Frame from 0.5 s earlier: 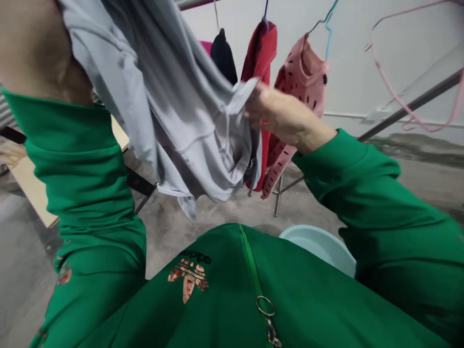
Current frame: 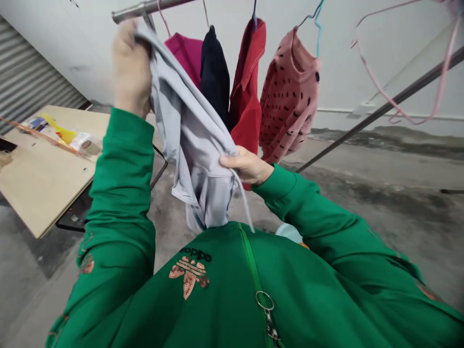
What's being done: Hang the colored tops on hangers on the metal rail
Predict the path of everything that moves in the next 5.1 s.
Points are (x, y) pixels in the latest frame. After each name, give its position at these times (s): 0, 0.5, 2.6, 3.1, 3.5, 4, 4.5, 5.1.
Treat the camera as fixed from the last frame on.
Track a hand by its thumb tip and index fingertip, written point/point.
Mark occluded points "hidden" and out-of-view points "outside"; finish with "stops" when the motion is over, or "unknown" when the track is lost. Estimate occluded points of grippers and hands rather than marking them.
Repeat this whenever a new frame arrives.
light grey top: (192, 140) (240, 172) (228, 172) (247, 155) (243, 175) (253, 172) (280, 172) (235, 155)
pink wire hanger: (406, 56) (406, 56) hidden (271, 179) (281, 172) (297, 158) (314, 148) (365, 128)
right hand: (219, 162)/(211, 165) (247, 135)/(223, 151) unknown

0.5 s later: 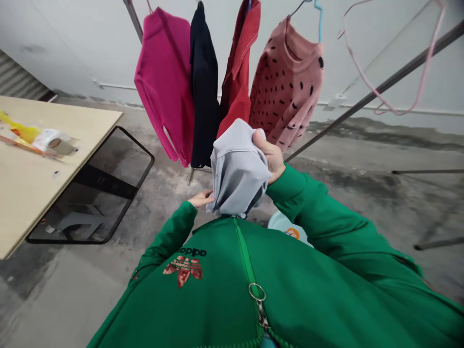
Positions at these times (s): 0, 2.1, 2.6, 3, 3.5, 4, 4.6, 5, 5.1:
light grey top: (238, 169) (225, 170) (246, 151) (243, 173) (253, 169) (280, 168) (233, 152) (213, 151) (211, 154)
pink wire hanger: (392, 50) hidden (283, 177) (293, 169) (306, 153) (327, 142) (397, 120) (364, 113) (348, 118)
left hand: (216, 186)/(219, 186) (225, 129)/(219, 138) (259, 114)/(249, 129) (225, 120)/(218, 132) (220, 125)/(212, 142) (264, 148)/(266, 133) (281, 102)/(281, 90) (246, 112)/(256, 92) (240, 115)/(246, 98)

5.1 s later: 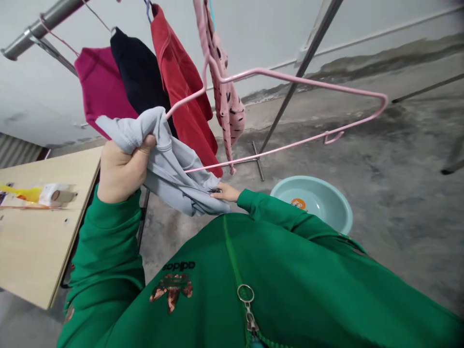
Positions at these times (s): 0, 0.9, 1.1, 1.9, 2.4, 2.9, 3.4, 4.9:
light grey top: (170, 166) (212, 154) (215, 153) (207, 158) (208, 164) (224, 168) (250, 144) (233, 163)
pink wire hanger: (243, 104) (201, 130) (204, 123) (194, 129) (198, 134) (223, 127) (267, 100) (248, 133)
left hand: (151, 136)/(153, 119) (149, 139)/(162, 120) (152, 131)/(163, 115) (151, 154)/(152, 129) (154, 159)/(153, 133) (167, 137)/(167, 124) (189, 168)/(193, 152) (168, 142)/(166, 142)
right hand: (208, 198)/(208, 193) (299, 103)/(299, 110) (314, 111)/(305, 118) (288, 124)/(286, 105) (295, 134)/(290, 125) (297, 122)/(285, 120) (334, 108)/(314, 107) (306, 133)/(296, 128)

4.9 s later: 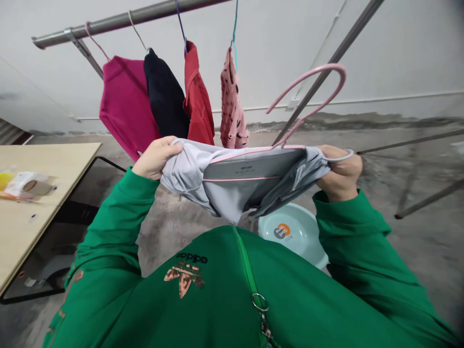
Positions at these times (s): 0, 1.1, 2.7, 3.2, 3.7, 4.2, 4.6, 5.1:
light grey top: (243, 179) (227, 177) (250, 199) (239, 178) (242, 171) (232, 168) (233, 167) (227, 168)
pink wire hanger: (261, 155) (228, 143) (257, 179) (235, 154) (223, 139) (224, 133) (230, 137) (225, 139)
left hand: (189, 150)/(184, 149) (170, 150)/(174, 148) (189, 165)/(193, 169) (178, 151)/(182, 154) (172, 144)/(176, 143) (170, 144)/(174, 142) (177, 150)/(183, 147) (173, 149)/(179, 146)
right hand: (306, 164)/(299, 159) (327, 160)/(312, 152) unknown

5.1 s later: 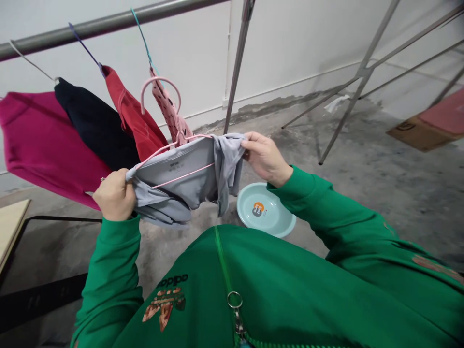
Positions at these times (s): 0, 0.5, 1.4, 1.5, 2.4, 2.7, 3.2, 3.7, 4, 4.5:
light grey top: (187, 179) (195, 177) (207, 174) (212, 173) (217, 177) (216, 179) (231, 168) (273, 162) (284, 154) (249, 153)
pink wire hanger: (176, 153) (186, 151) (218, 142) (218, 142) (226, 146) (226, 148) (248, 133) (286, 104) (297, 65) (255, 46)
left hand: (125, 180)/(131, 174) (134, 175)/(141, 170) (124, 160)/(121, 160) (142, 164)/(147, 169) (157, 169)/(159, 175) (158, 179)/(150, 170) (173, 186)/(164, 168) (195, 197)/(198, 194) (195, 200)/(199, 198) (184, 203)/(189, 202)
right hand: (241, 143)/(245, 143) (239, 121)/(249, 123) (209, 128)/(220, 138) (213, 128)/(228, 141) (221, 136)/(236, 146) (223, 137)/(240, 147) (242, 115)/(249, 126) (291, 76)/(288, 84) (319, 30)/(311, 20) (256, 29)/(248, 18)

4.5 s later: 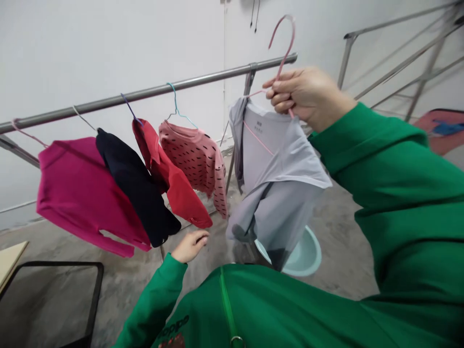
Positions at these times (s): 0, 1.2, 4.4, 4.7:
light grey top: (276, 184) (226, 157) (221, 133) (221, 136)
pink wire hanger: (272, 104) (214, 113) (217, 107) (218, 107)
pink spotted top on a blue hanger: (197, 162) (197, 162) hidden (211, 136)
red top on a dark blue hanger: (174, 179) (174, 179) hidden (216, 160)
dark navy top on a pale hanger: (138, 189) (138, 189) hidden (207, 170)
magenta top on a pink hanger: (80, 193) (80, 193) hidden (181, 114)
left hand: (207, 238)/(211, 236) (201, 225)/(202, 225) unknown
right hand: (271, 94)/(266, 89) (212, 109)/(211, 107) (228, 140)/(240, 124) (225, 142)/(227, 140)

